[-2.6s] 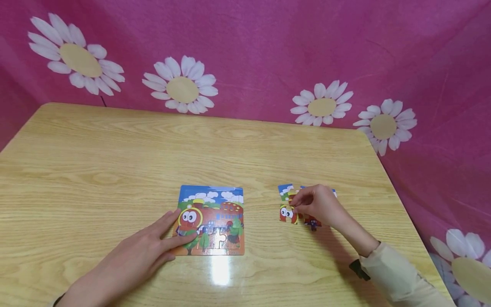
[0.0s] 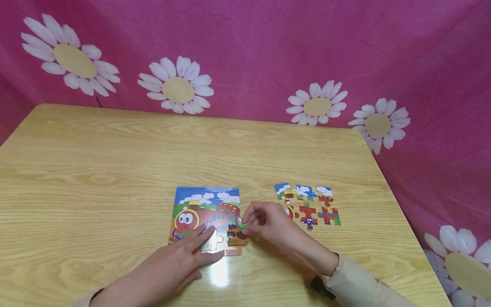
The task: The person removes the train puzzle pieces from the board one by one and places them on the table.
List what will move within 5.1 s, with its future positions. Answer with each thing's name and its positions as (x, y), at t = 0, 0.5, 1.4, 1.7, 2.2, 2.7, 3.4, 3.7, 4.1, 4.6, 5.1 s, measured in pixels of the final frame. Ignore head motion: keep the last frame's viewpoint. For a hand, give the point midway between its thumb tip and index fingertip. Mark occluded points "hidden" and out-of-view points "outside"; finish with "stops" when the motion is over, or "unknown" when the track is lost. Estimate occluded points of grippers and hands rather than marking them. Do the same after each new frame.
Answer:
corner puzzle piece with brown mound: (238, 235) (275, 234) (335, 241) (338, 244) stops
edge puzzle piece with cactus and star: (209, 242) (209, 242) (209, 242) (209, 242) (209, 242) (209, 242) (207, 241) (207, 241) (208, 242) (210, 240) (236, 234)
left hand: (217, 258) (216, 258) (216, 258) (216, 258) (219, 257) (218, 258) (204, 260) stops
right hand: (247, 225) (282, 224) (337, 232) (340, 235) (329, 230) (271, 223) (223, 226) (221, 225) (217, 230) (219, 230) (243, 224)

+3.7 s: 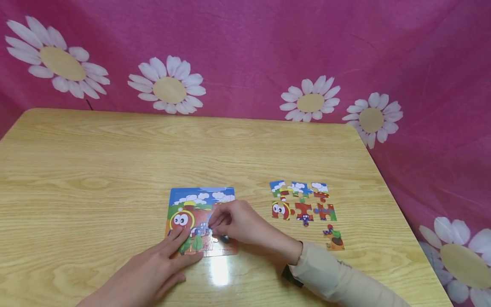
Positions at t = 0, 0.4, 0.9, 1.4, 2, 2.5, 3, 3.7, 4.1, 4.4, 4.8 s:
edge puzzle piece with cactus and star: (202, 241) (204, 242) (205, 241) (231, 234) (272, 231) (296, 233) (309, 238) stops
left hand: (201, 261) (200, 262) (200, 261) (200, 260) (200, 260) (200, 260) (200, 260) (201, 261) (200, 260) (195, 260) (187, 262)
right hand: (217, 225) (213, 230) (215, 230) (239, 224) (278, 222) (299, 222) (310, 227) (285, 221) (247, 219) (216, 221) (194, 224)

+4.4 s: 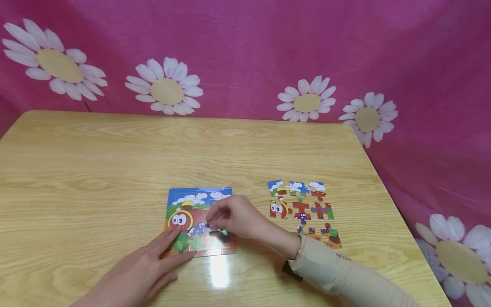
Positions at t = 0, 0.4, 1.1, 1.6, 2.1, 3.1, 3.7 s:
corner puzzle piece with green bush and track: (178, 243) (178, 243) (176, 242) (176, 243) (178, 242) (261, 225) (279, 232)
left hand: (194, 259) (185, 262) stops
right hand: (214, 221) (193, 223) (189, 226) (187, 227) (190, 226) (267, 210) (284, 218)

